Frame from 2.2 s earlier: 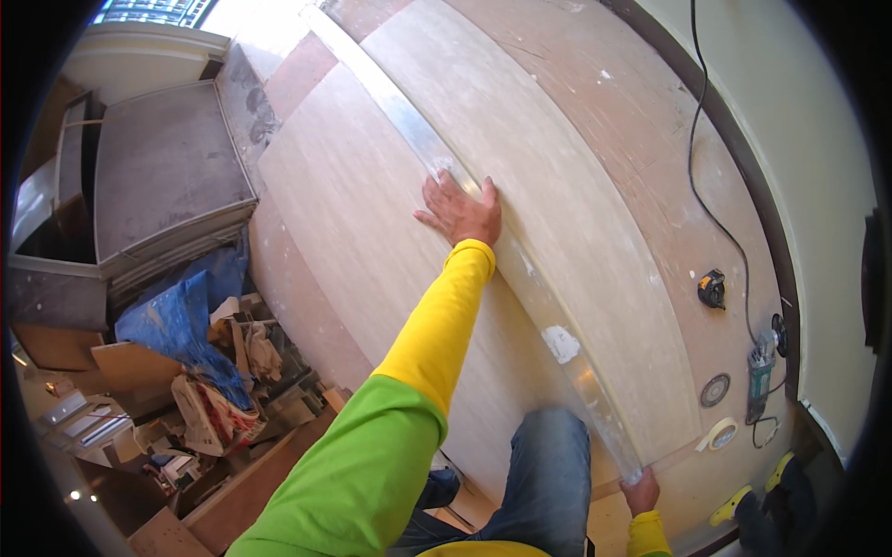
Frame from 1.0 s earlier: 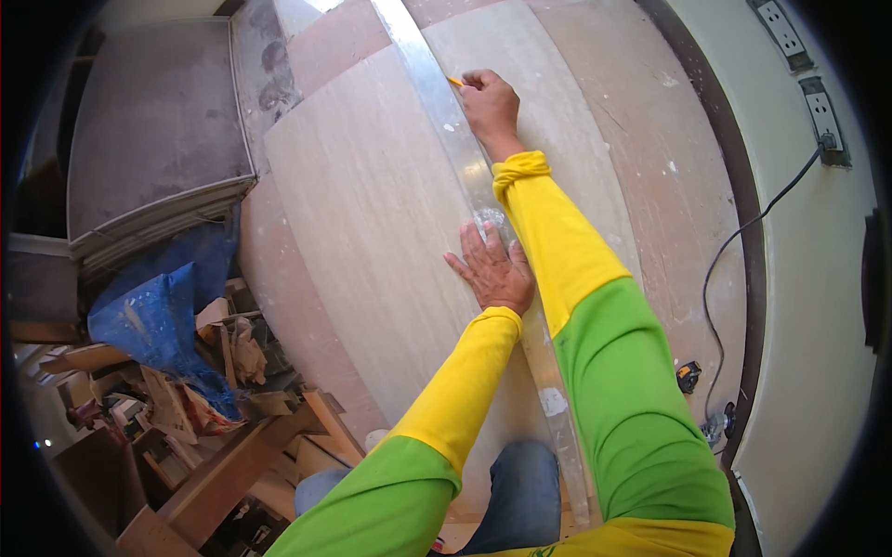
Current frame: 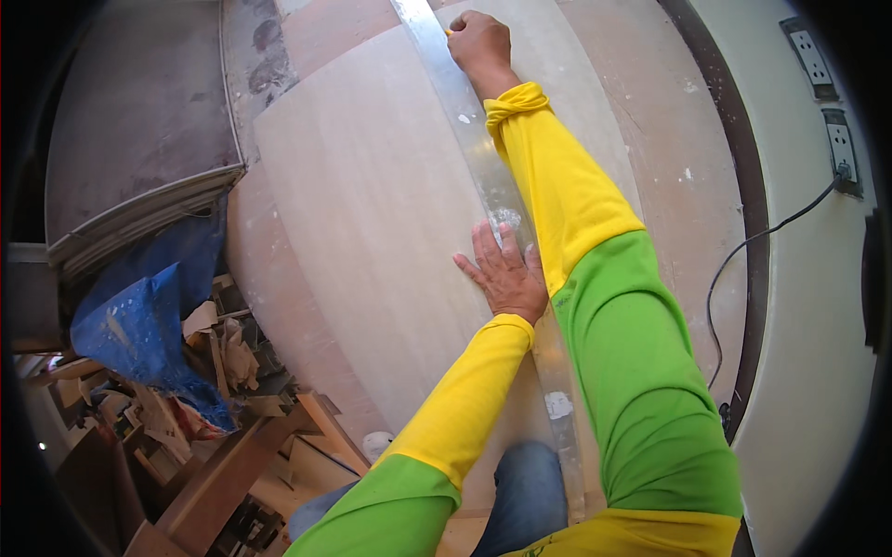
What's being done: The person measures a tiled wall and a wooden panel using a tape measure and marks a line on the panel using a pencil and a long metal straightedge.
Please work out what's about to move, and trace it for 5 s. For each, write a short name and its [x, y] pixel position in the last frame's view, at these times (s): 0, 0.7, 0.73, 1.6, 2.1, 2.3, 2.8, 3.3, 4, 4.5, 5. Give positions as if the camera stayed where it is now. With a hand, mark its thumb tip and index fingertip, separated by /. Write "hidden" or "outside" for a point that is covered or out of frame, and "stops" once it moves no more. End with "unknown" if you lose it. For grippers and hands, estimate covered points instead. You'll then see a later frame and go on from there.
long metal straightedge: [498, 188] [515, 233] [517, 234] [541, 338] [536, 327] [532, 308] [535, 326] [530, 299] [547, 415] [483, 544] [117, 434]
yellow pencil: [450, 32] [556, 296] [561, 316] [583, 444] [590, 503] [587, 481] [590, 461] hidden hidden hidden hidden
left hand: [536, 249]/[504, 223] [524, 239]/[497, 214] [520, 239]/[493, 214] [507, 218]/[483, 193] [508, 212]/[484, 187] [519, 211]/[489, 185] [404, 439]/[395, 406] outside outside/[437, 556] outside unknown
right hand: [459, 28]/[457, 28] [568, 297]/[569, 289] [574, 322]/[574, 315] [591, 451]/[591, 449] [595, 501]/[594, 502] [591, 481]/[592, 480] [593, 465]/[591, 458] [567, 457]/[593, 445] [570, 516]/[589, 506] outside outside

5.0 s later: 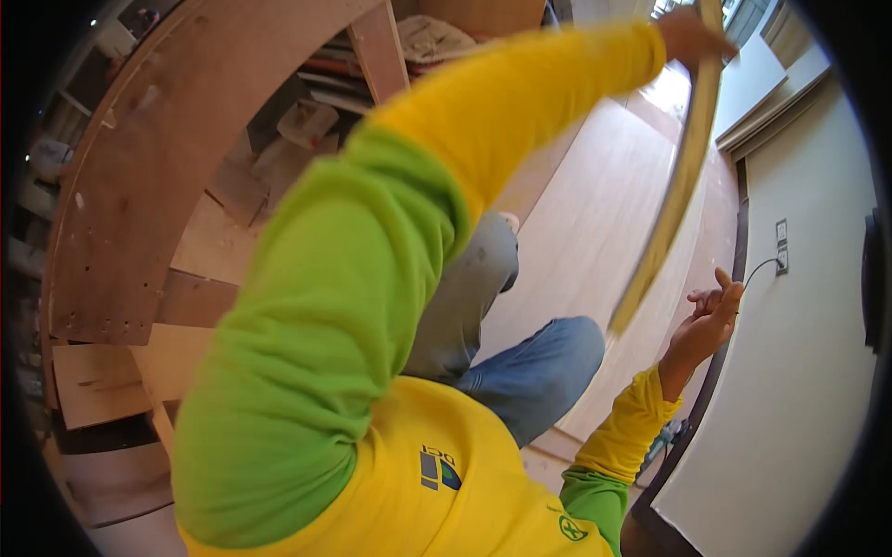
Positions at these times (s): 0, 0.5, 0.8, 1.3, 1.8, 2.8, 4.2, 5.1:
long metal straightedge: [701, 104] [442, 72] [441, 32] [438, 28] [405, 45] [419, 17] [391, 73] [391, 73]
yellow pencil: hidden [614, 314] [633, 304] [613, 307] [615, 311] [601, 287] [619, 333] [679, 160]
left hand: [730, 59]/[717, 41] [486, 10]/outside [434, 131]/[405, 108] [417, 166]/[390, 145] [382, 175]/[354, 155] [385, 127]/[357, 104] [581, 189]/[593, 174] [595, 201]/[603, 175]
right hand: [735, 284]/[717, 268] [634, 287]/[620, 292] [641, 297]/[629, 305] [620, 299]/[611, 310] [623, 302]/[614, 316] [604, 284]/[603, 286] [624, 332]/[622, 331] [680, 157]/[680, 159]

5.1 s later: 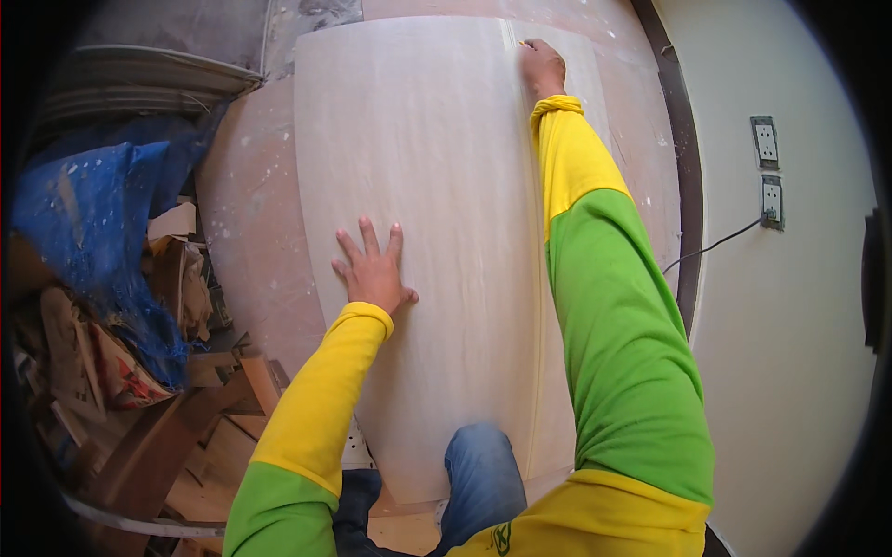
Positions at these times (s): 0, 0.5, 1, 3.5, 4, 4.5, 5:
yellow pencil: [525, 43] [522, 42] [548, 160] hidden hidden hidden hidden
left hand: [409, 291]/[393, 222] [411, 291]/[394, 225] [410, 292]/[394, 221] outside outside outside outside
right hand: [526, 40]/[527, 38] [522, 40]/[523, 38] [556, 157]/[545, 159] [621, 480]/[622, 475] [541, 438]/[540, 437] [537, 434]/[545, 427] [536, 438]/[544, 430]

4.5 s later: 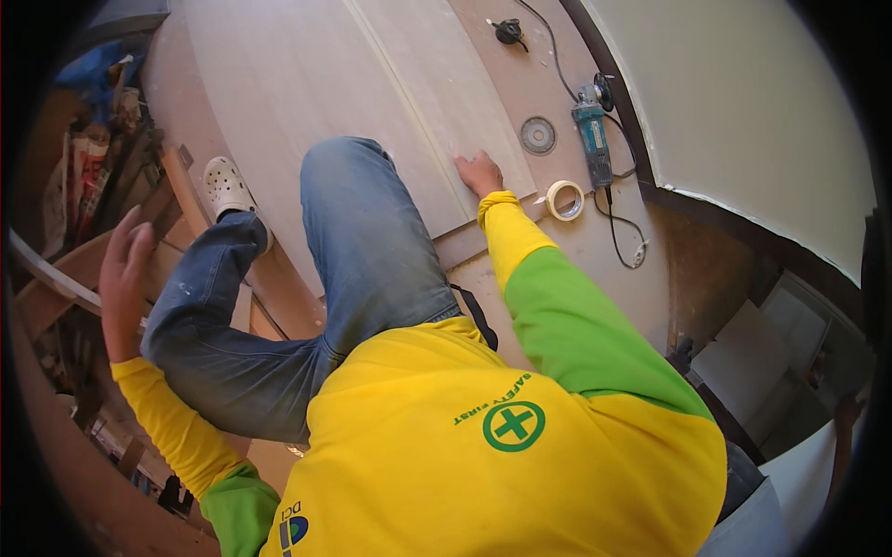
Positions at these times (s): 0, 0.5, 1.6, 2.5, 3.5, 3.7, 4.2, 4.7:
left hand: [136, 237]/[135, 217] [176, 234]/[170, 206] [165, 223]/[162, 200] [167, 225]/[162, 201] [171, 227]/[162, 206] [169, 225]/[162, 203] [170, 228]/[162, 207] [171, 233]/[164, 211]

